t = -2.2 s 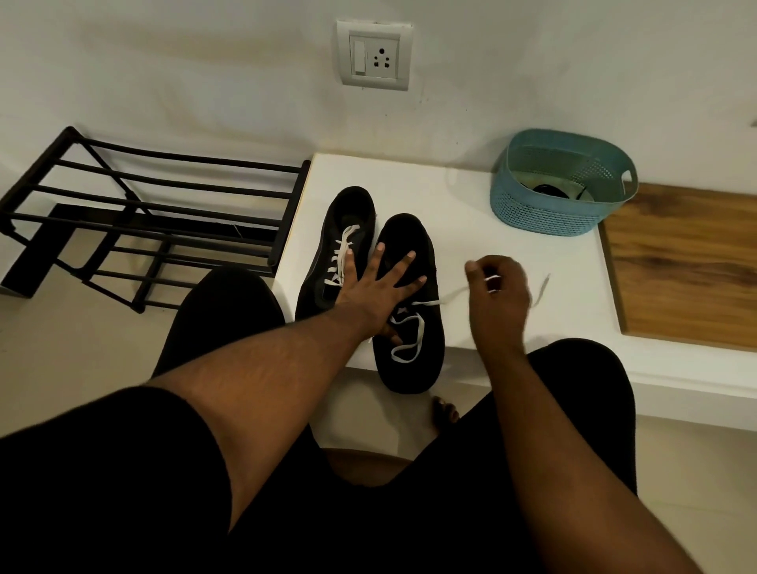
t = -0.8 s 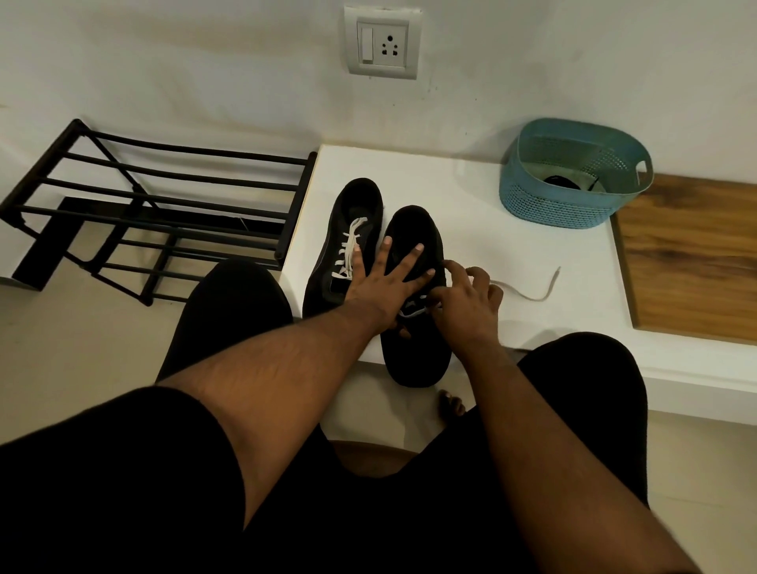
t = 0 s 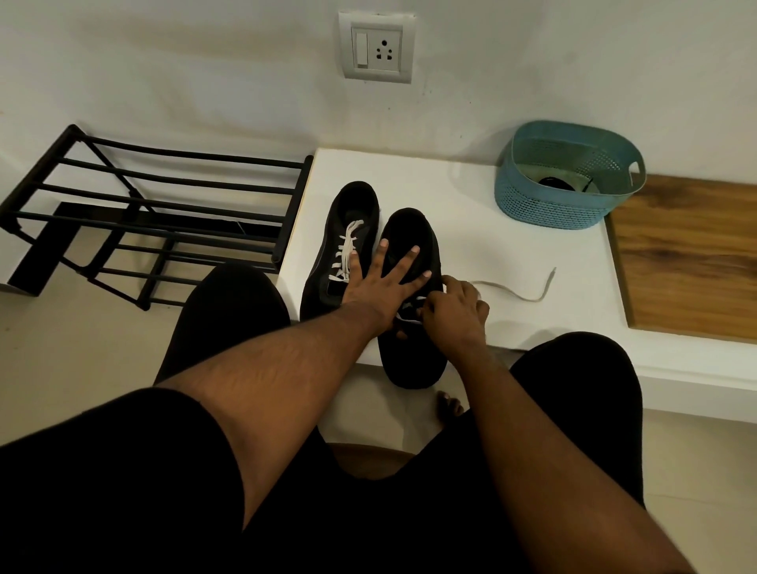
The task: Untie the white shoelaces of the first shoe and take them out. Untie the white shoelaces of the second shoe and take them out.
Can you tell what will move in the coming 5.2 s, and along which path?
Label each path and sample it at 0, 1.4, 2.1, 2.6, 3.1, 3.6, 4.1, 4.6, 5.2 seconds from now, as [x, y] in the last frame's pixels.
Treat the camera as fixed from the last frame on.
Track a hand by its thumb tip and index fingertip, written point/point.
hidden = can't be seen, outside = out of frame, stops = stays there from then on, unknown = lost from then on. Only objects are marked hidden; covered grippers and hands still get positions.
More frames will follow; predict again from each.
white shoelace: [473, 284] [421, 342] [408, 340] [399, 334] [411, 344] [417, 315] [491, 180] [504, 142] [456, 193]
left hand: [404, 331]/[427, 265] [419, 377]/[414, 377] [420, 333]/[411, 338] [407, 304]/[389, 315] [409, 319]/[389, 331] [425, 246]/[428, 263] [497, 112]/[528, 102] [512, 95]/[512, 112] [421, 239]/[434, 206]
right hand: [422, 309]/[423, 311] [404, 320]/[401, 272] [406, 322]/[402, 273] [407, 321]/[402, 273] [400, 325]/[400, 276] [438, 265]/[426, 264] [521, 89]/[514, 83] [526, 98]/[529, 94] [428, 273]/[428, 269]

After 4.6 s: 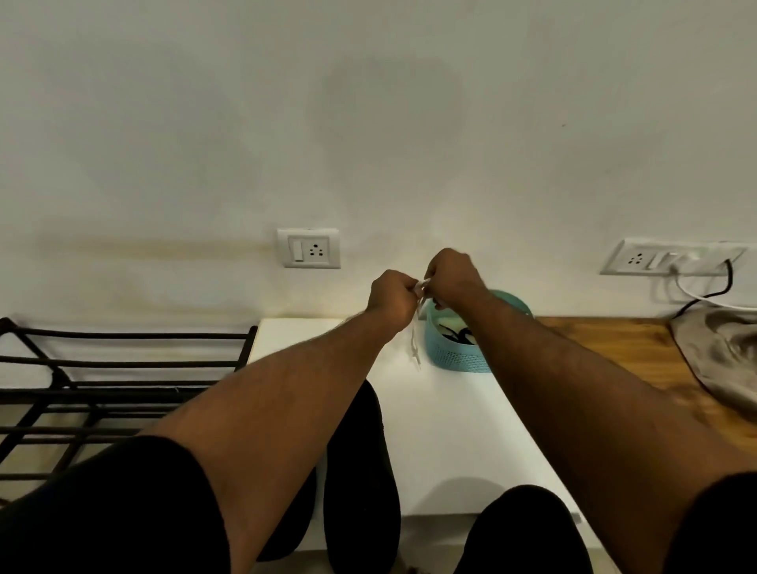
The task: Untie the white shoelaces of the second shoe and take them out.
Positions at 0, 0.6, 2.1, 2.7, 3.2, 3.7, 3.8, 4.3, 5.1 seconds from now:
black sneaker: [362, 485] [361, 480] [341, 365] stops
white shoelace: [418, 322] [385, 364] stops
black sneaker: [293, 515] [293, 515] [307, 481] stops
white shoelace: [289, 428] [289, 428] [309, 455] [308, 461] [307, 456] [311, 455] [312, 455] [296, 482] [311, 449]
left hand: [416, 289]/[419, 300] [360, 413]/[368, 377] [316, 478]/[283, 439] [313, 541]/[286, 452] [318, 535]/[288, 447] [318, 535]/[287, 447] [318, 532]/[285, 445] [316, 518]/[289, 445] [303, 451]/[298, 432]
right hand: [427, 289]/[429, 286] [369, 448]/[370, 440] [322, 476]/[323, 450] [305, 457]/[316, 444] [322, 462]/[324, 454] [320, 482]/[329, 482] [321, 481]/[329, 480] outside [344, 472]/[346, 453]

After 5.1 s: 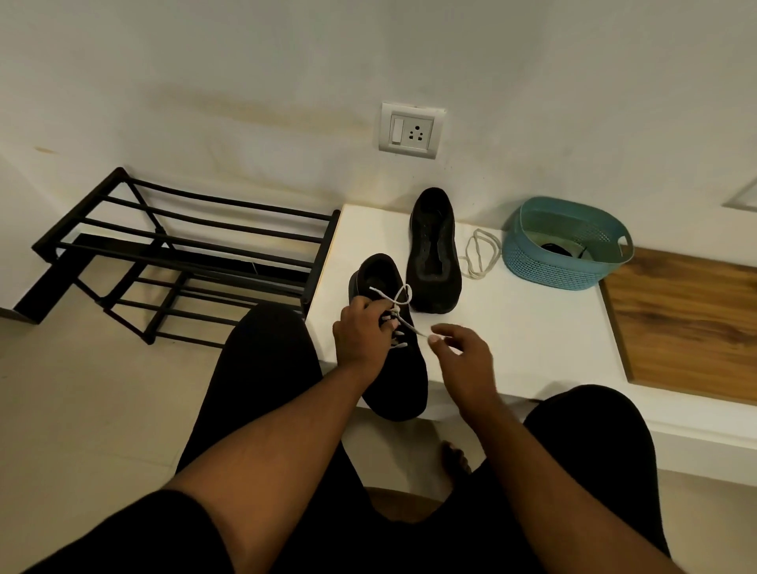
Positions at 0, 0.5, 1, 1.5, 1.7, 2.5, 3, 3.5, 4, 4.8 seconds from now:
white shoelace: [399, 315] [389, 320] [396, 332] [389, 322] [391, 325] [394, 328] [392, 328] [391, 331] [393, 331] [391, 337]
left hand: [391, 316]/[387, 300] [367, 283]/[378, 300] [378, 334]/[387, 319] [330, 295]/[287, 253] [358, 296]/[358, 255] [381, 328]/[374, 323] [381, 328]/[373, 317] [381, 327]/[373, 316] [381, 329]/[377, 321] [383, 324]/[378, 314]
right hand: [433, 334]/[433, 322] [402, 326]/[390, 301] [416, 355]/[433, 354] [434, 309]/[428, 293] [397, 318]/[391, 298] [413, 328]/[421, 320] [397, 311]/[396, 314] [399, 324]/[406, 323] [403, 321]/[405, 305] [400, 317]/[397, 313]

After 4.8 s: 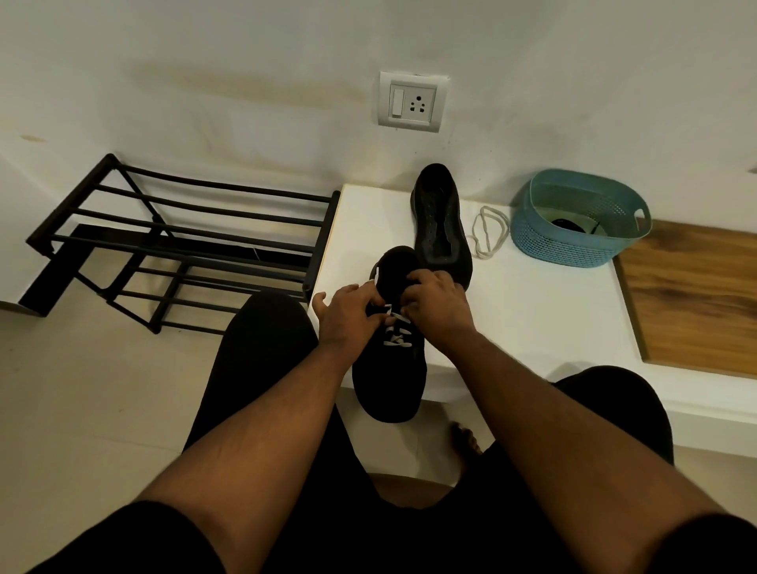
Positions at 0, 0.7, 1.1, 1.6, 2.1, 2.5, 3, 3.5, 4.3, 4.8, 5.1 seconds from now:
left hand: [387, 310]/[383, 300] [396, 309]/[395, 310] [391, 305]/[387, 308] [393, 298]/[392, 299] [403, 303]/[396, 301] [380, 280]/[365, 269] [392, 286]/[377, 305] [322, 261]/[299, 257] [367, 287]/[364, 304] [375, 289]/[372, 302] [375, 290]/[373, 302]
right hand: [405, 302]/[402, 298] [416, 316]/[403, 285] [414, 311]/[409, 295] [421, 313]/[413, 298] [418, 310]/[412, 299] [420, 309]/[413, 299] [420, 310]/[415, 299] [416, 310]/[417, 303] [392, 323]/[415, 330] [414, 304]/[419, 289] [394, 301]/[391, 300]

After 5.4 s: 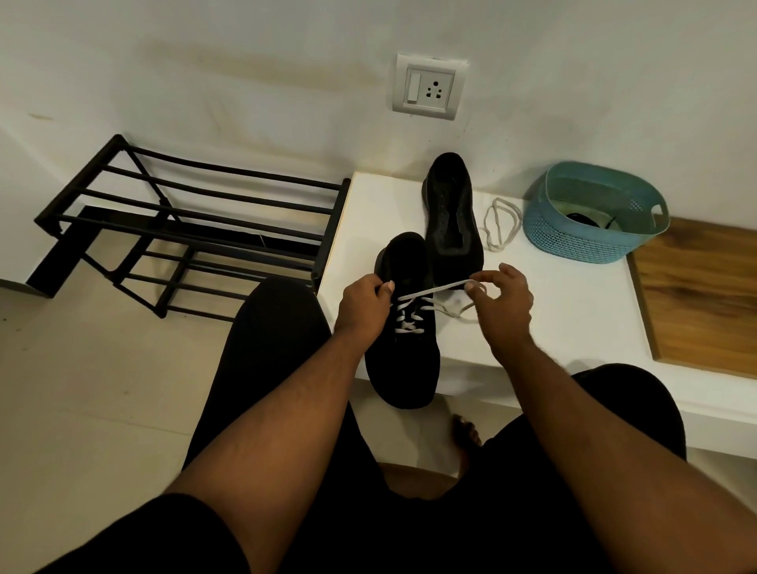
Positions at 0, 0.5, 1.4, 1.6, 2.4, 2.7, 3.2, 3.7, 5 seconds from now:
black sneaker: [402, 321] [402, 320] [406, 319] [404, 317] [407, 319] [408, 319] [409, 318] [410, 320] [410, 304]
left hand: [388, 279]/[384, 292] [382, 279]/[380, 294] [411, 299]/[414, 299] [408, 276]/[405, 285] [414, 289]/[416, 293] [427, 292]/[419, 292] [335, 242]/[335, 245] [392, 273]/[395, 264] [381, 277]/[376, 286]
right hand: [462, 285]/[466, 275] [434, 274]/[431, 274] [429, 298]/[421, 282] [429, 301]/[427, 284] [434, 302]/[429, 289] [431, 301]/[427, 288] [438, 299]/[433, 284] [439, 301]/[432, 289] [421, 307]/[428, 302]

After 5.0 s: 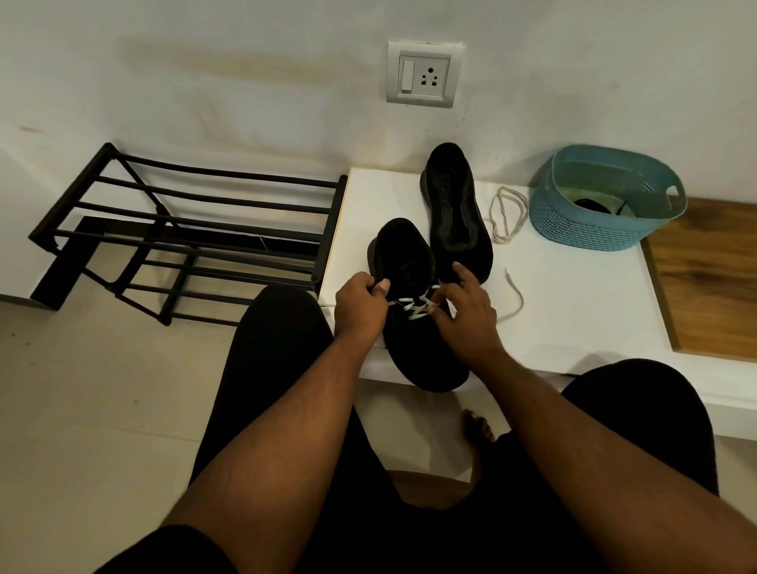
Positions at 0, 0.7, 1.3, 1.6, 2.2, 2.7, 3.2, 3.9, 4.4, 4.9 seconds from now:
white shoelace: [415, 307] [419, 305] [424, 304] [415, 310] [433, 308] [424, 311] [425, 313] [420, 307] stops
left hand: [382, 279]/[377, 289] [383, 278]/[379, 286] [387, 278]/[378, 278] [387, 277]/[380, 276] [404, 285]/[396, 268] [412, 307]/[411, 304] [419, 305]/[411, 303] [415, 297]/[410, 292] [404, 288]/[395, 276] [354, 265]/[354, 270]
right hand: [425, 309]/[432, 303] [440, 277]/[439, 282] [458, 276]/[457, 275] [426, 297]/[423, 287] [509, 265]/[530, 244] [438, 303]/[433, 283] [434, 300]/[429, 289] [430, 298]/[426, 291] [445, 300]/[439, 292] [448, 299]/[443, 291]

